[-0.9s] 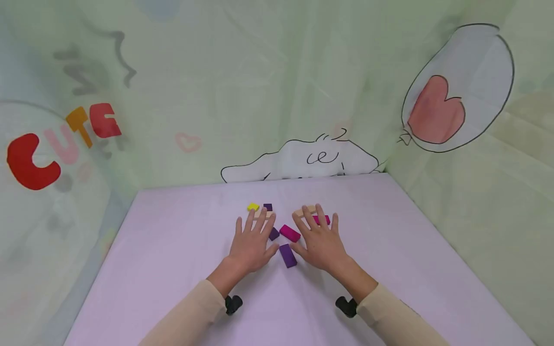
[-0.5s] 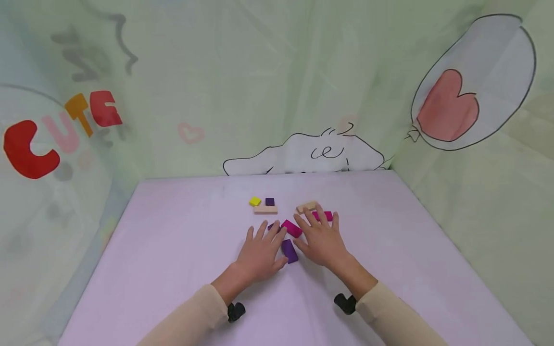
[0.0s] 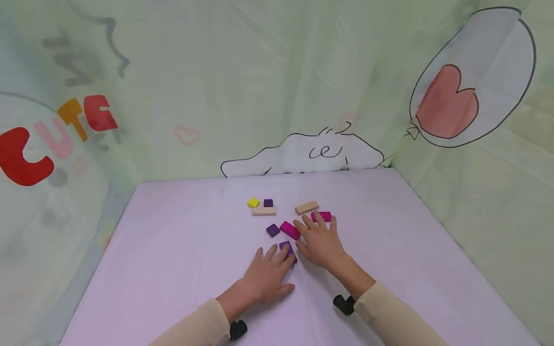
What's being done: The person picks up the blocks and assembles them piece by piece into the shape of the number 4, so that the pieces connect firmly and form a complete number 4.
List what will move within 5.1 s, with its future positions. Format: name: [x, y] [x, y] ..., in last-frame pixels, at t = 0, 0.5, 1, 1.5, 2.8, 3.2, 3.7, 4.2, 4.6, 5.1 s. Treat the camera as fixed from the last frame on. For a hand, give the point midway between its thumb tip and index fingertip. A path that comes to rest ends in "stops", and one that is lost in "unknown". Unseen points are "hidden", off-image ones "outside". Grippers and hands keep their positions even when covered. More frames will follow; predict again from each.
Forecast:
purple rectangular block: [288, 252] [290, 257] [294, 268] stops
left hand: [308, 271] [308, 278] [312, 288] stops
right hand: [309, 232] [304, 234] [303, 232] [301, 230] [298, 224] [298, 227] [300, 230] [297, 235] [298, 238] [298, 240]

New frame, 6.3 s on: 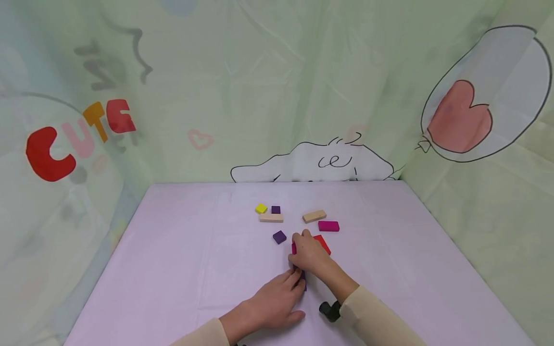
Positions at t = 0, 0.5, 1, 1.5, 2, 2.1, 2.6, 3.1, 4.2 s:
right hand: [304, 250] [304, 251] [304, 251] [304, 251] [304, 250] [304, 251] [304, 251] [305, 251] [294, 238]

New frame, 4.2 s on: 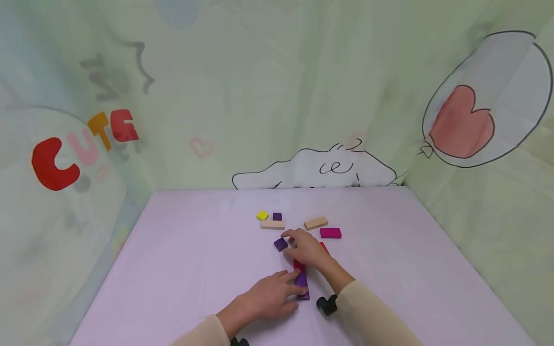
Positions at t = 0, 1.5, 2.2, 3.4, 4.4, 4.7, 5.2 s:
small dark purple square block: [280, 244] [282, 245] [284, 245] [294, 244] [297, 246] stops
right hand: [295, 244] [294, 247] [295, 245] [305, 244] [308, 246] stops

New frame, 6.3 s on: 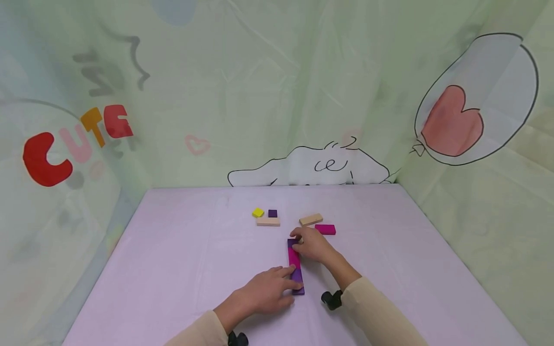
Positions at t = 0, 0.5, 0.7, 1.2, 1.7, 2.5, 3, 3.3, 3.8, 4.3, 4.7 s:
right hand: [304, 242] [304, 245] [304, 247] [304, 250] [304, 253] [326, 238] [334, 249] [333, 250] [327, 246] [321, 243] [319, 243]

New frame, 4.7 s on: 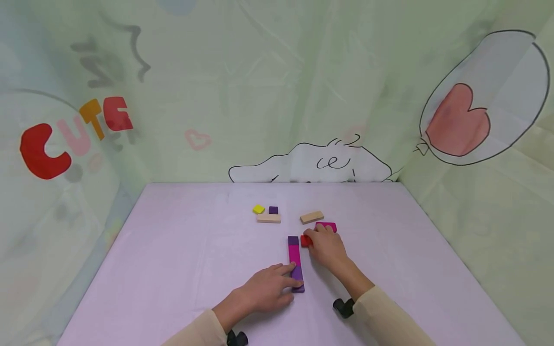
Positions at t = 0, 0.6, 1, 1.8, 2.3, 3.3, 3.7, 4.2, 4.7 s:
right hand: [320, 241] [318, 241] [317, 241] [314, 242] [319, 241] [336, 225] stops

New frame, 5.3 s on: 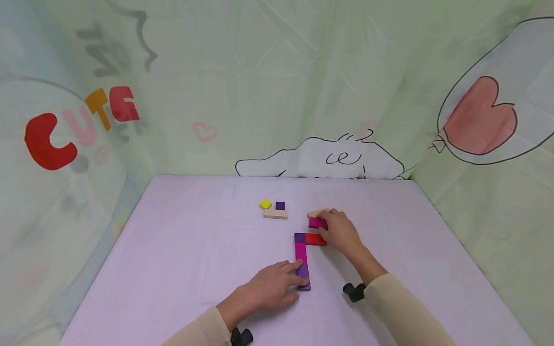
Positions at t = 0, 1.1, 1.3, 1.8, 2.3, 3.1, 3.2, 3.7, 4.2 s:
magenta rectangular block: [319, 222] [297, 226] [294, 227] [288, 230] [286, 232] stops
right hand: [331, 223] [308, 227] [305, 228] [300, 232] [297, 234] stops

